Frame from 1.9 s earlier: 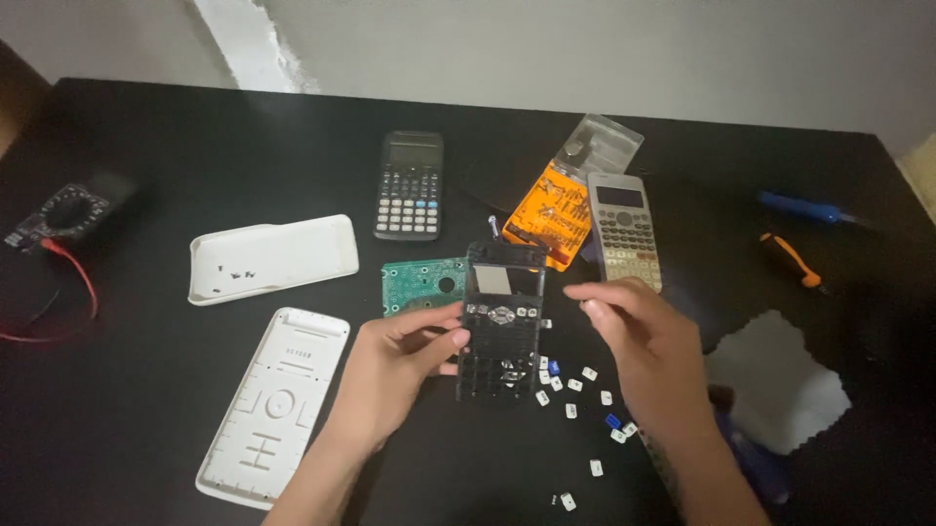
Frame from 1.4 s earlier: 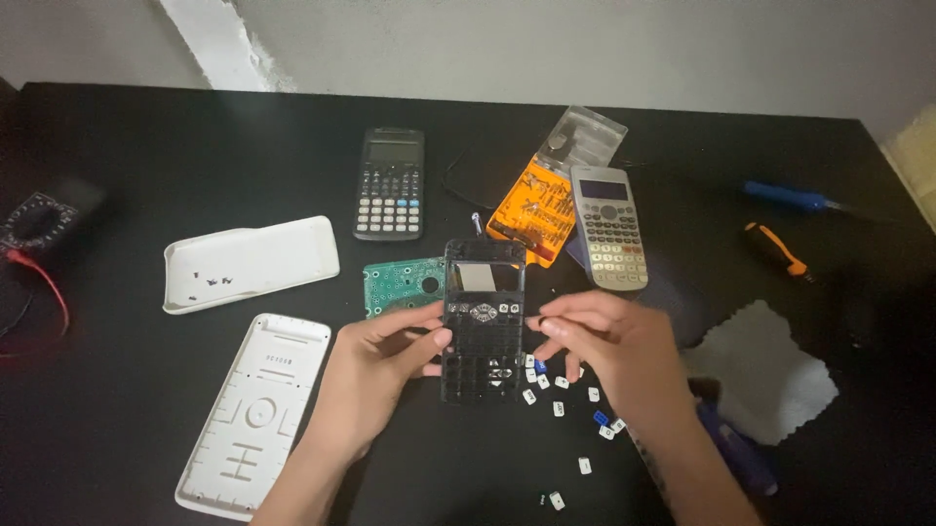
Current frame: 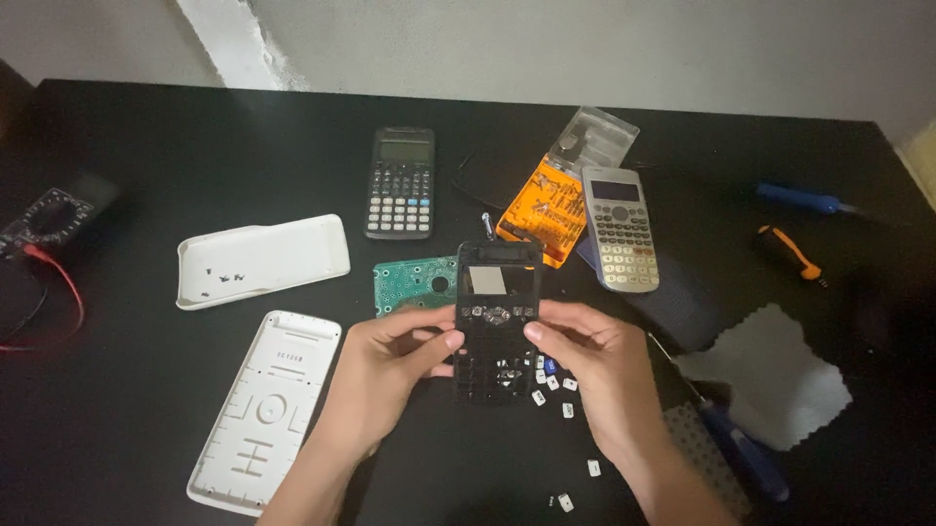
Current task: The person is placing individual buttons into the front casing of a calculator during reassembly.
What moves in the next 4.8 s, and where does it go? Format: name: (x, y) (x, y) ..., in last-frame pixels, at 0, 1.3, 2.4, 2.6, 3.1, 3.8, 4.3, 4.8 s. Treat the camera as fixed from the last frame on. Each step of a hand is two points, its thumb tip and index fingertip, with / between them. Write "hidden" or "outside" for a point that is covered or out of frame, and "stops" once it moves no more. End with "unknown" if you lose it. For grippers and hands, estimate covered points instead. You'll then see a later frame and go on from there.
black calculator front casing: (497, 323) (497, 330) (497, 333) (497, 333) (497, 334) (501, 338) stops
left hand: (458, 340)/(463, 310) (463, 343)/(464, 316) (460, 344)/(464, 318) (463, 342)/(464, 316) (463, 344)/(467, 316) (468, 346)/(471, 321) (466, 347)/(472, 320) (472, 351)/(476, 330)
right hand: (529, 332)/(534, 306) (527, 332)/(525, 318) (529, 341)/(529, 315) (534, 332)/(530, 310) (532, 325)/(529, 315) (487, 329)/(529, 277) (500, 324)/(531, 279) (498, 323)/(516, 301)

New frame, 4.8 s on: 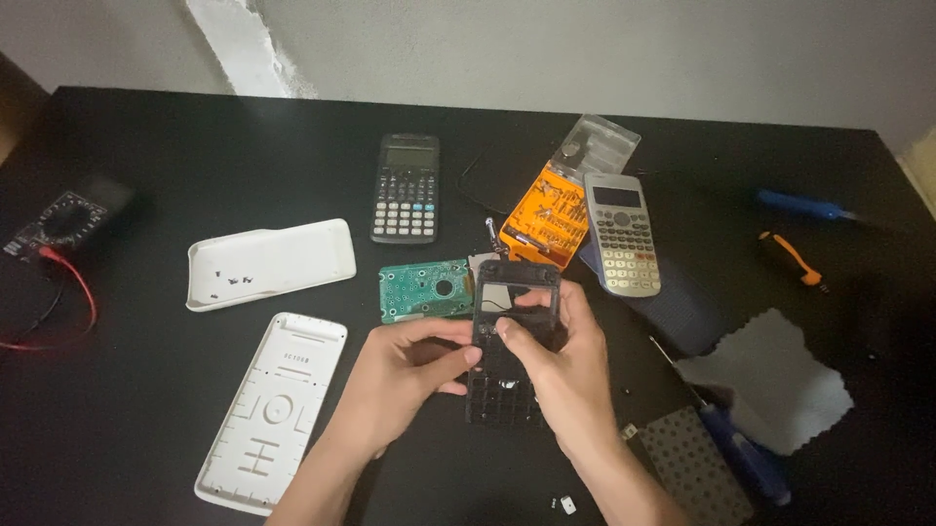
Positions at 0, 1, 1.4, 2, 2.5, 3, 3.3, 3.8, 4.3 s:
black calculator front casing: (512, 342) (513, 341) (507, 343) (504, 342) (504, 344) (493, 349) (492, 350) (497, 343) (497, 343)
left hand: (478, 353)/(482, 333) (476, 354)/(479, 319) (466, 337)/(472, 316) (464, 337)/(468, 314) (466, 339)/(469, 316) (487, 354)/(454, 337) (489, 355)/(448, 342) (462, 343)/(469, 313) (461, 341)/(470, 309)
right hand: (504, 325)/(521, 304) (505, 329)/(516, 308) (546, 326)/(519, 304) (539, 354)/(532, 333) (529, 355)/(536, 343) (520, 363)/(527, 350) (519, 363)/(526, 350) (531, 355)/(522, 329) (525, 353)/(525, 354)

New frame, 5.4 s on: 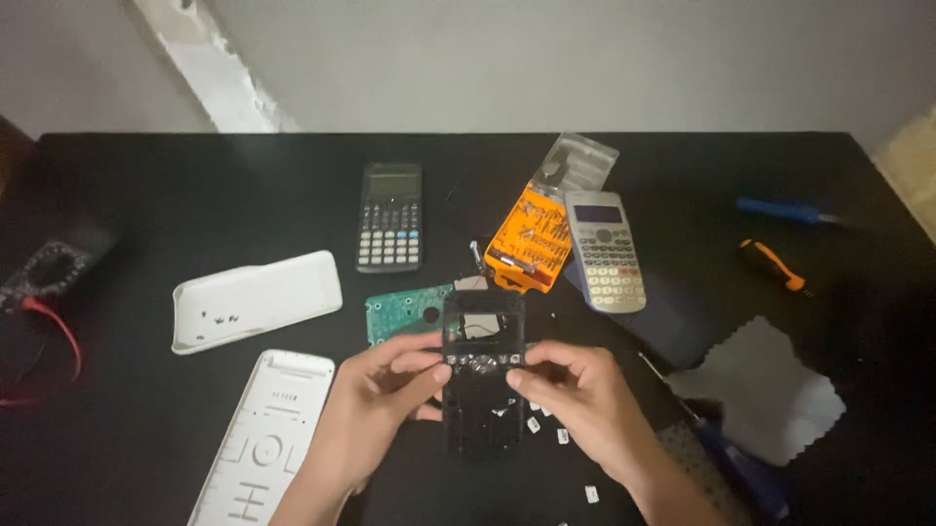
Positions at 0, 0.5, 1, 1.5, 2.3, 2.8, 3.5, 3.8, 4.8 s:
black calculator front casing: (483, 371) (484, 371) (483, 371) (480, 368) (474, 363) (447, 342) (456, 346) (454, 348) (463, 361)
left hand: (448, 369)/(451, 339) (447, 372)/(450, 341) (447, 371)/(450, 339) (445, 366)/(446, 335) (439, 361)/(440, 328) (407, 344)/(406, 307) (418, 349)/(419, 315) (419, 350)/(419, 314) (431, 363)/(433, 332)
right hand: (509, 380)/(509, 387) (508, 377)/(503, 378) (515, 380)/(508, 374) (522, 377)/(517, 363) (538, 361)/(538, 355) (581, 331)/(574, 314) (521, 368)/(518, 350) (490, 382)/(490, 378) (451, 399)/(432, 385)

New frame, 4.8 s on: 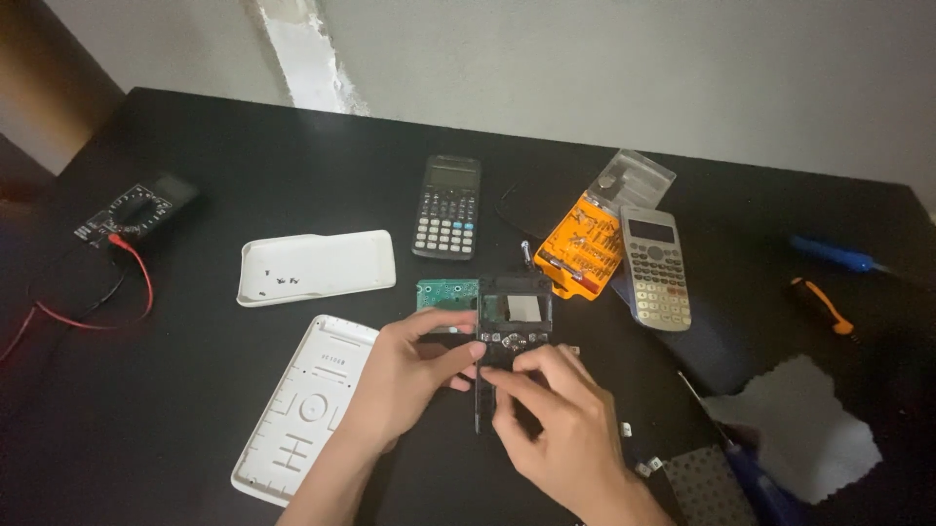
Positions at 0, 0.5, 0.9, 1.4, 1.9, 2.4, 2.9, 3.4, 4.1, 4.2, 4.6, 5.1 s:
left hand: (484, 349)/(487, 321) (482, 349)/(485, 323) (481, 348)/(481, 317) (480, 349)/(483, 319) (481, 351)/(483, 319) (483, 350)/(485, 320) (483, 351)/(485, 318) (481, 352)/(485, 321) (482, 351)/(487, 317) (482, 351)/(485, 319) (482, 351)/(486, 323) (468, 341)/(469, 311)
right hand: (502, 385)/(486, 369) (540, 368)/(524, 352) (619, 322)/(617, 304) (589, 358)/(599, 350) (584, 371)/(590, 368) (544, 393)/(549, 377) (544, 390)/(548, 373) (548, 387)/(561, 374) (551, 386)/(553, 390) (549, 390)/(552, 389) (548, 391)/(550, 381) (572, 366)/(568, 355)

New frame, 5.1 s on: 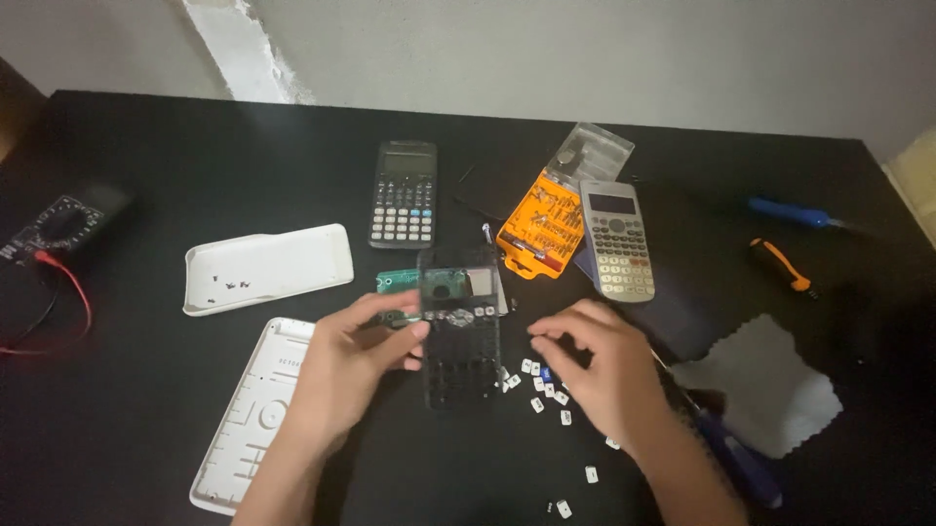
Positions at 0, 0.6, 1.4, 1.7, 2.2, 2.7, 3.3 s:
black calculator front casing: (461, 326) (441, 322) (450, 318) (452, 319) (463, 322) stops
left hand: (425, 330)/(426, 299) (405, 319)/(408, 293) (413, 319)/(413, 289) (415, 321)/(416, 288) (424, 323)/(425, 289) stops
right hand: (535, 345)/(530, 334) (501, 366)/(491, 355) (611, 307)/(602, 294) (568, 366)/(548, 349) (577, 303)/(567, 300) (648, 335)/(640, 315) (607, 386)/(601, 369)

